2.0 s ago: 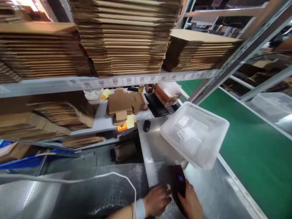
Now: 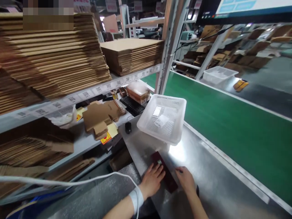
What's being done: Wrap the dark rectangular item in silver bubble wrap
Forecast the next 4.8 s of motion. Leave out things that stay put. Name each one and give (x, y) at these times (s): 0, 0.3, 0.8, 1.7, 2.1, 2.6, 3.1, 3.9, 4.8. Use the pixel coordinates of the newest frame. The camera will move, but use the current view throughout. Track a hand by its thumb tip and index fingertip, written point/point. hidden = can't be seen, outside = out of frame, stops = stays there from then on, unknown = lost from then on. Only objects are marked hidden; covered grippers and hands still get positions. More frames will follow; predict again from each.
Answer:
dark maroon rectangular box: (165, 173) (164, 173) (165, 172) (162, 172) (160, 171) (157, 170) (153, 171) (151, 174) (153, 165)
silver bubble wrap sheet: (107, 198) (104, 200) (105, 195) (111, 189) (100, 195) (78, 212) (72, 218) outside outside
left hand: (163, 183)/(165, 172) (162, 177)/(170, 165) (161, 179)/(163, 173) (160, 174)/(165, 168) (158, 179)/(164, 170) (153, 195)/(155, 175) (149, 180)/(147, 167) unknown
right hand: (176, 169)/(174, 169) (173, 170)/(171, 168) (175, 166)/(173, 164) (170, 184)/(166, 172) (164, 188)/(163, 179) (158, 177)/(162, 167) (156, 178)/(159, 169) (152, 186)/(150, 178) (159, 184)/(154, 174)

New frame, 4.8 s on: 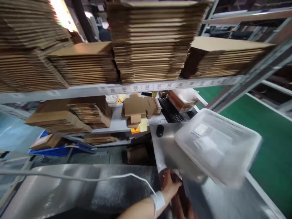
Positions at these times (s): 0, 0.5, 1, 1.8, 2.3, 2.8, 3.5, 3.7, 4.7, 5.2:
dark maroon rectangular box: (179, 190) hidden hidden (181, 201) (191, 199) (201, 198) (171, 199) (173, 195) (195, 210) (182, 208)
silver bubble wrap sheet: (91, 190) (98, 189) (105, 189) (99, 193) (92, 193) (97, 196) (89, 194) (88, 193) (93, 195) (91, 195)

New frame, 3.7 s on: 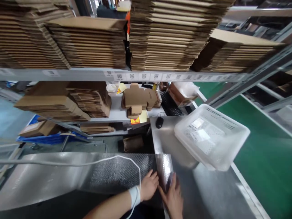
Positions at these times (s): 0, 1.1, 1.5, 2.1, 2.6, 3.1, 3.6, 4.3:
dark maroon rectangular box: (167, 177) (186, 188) (175, 187) (187, 184) (185, 190) (168, 183) (171, 186) (175, 190)
silver bubble wrap sheet: (89, 176) (95, 178) (92, 178) (94, 179) (92, 179) (85, 179) (92, 178) (89, 177)
left hand: (158, 189)/(158, 182) (164, 195)/(167, 181) (163, 195)/(164, 184) (161, 196)/(163, 180) (162, 194)/(164, 180) (158, 193)/(158, 184) (158, 193)/(161, 179) (158, 193)/(161, 181)
right hand: (162, 184)/(174, 175) (174, 190)/(182, 184) (160, 200)/(159, 196) (185, 187)/(194, 184) (168, 190)/(177, 185) (168, 190)/(178, 185) unknown

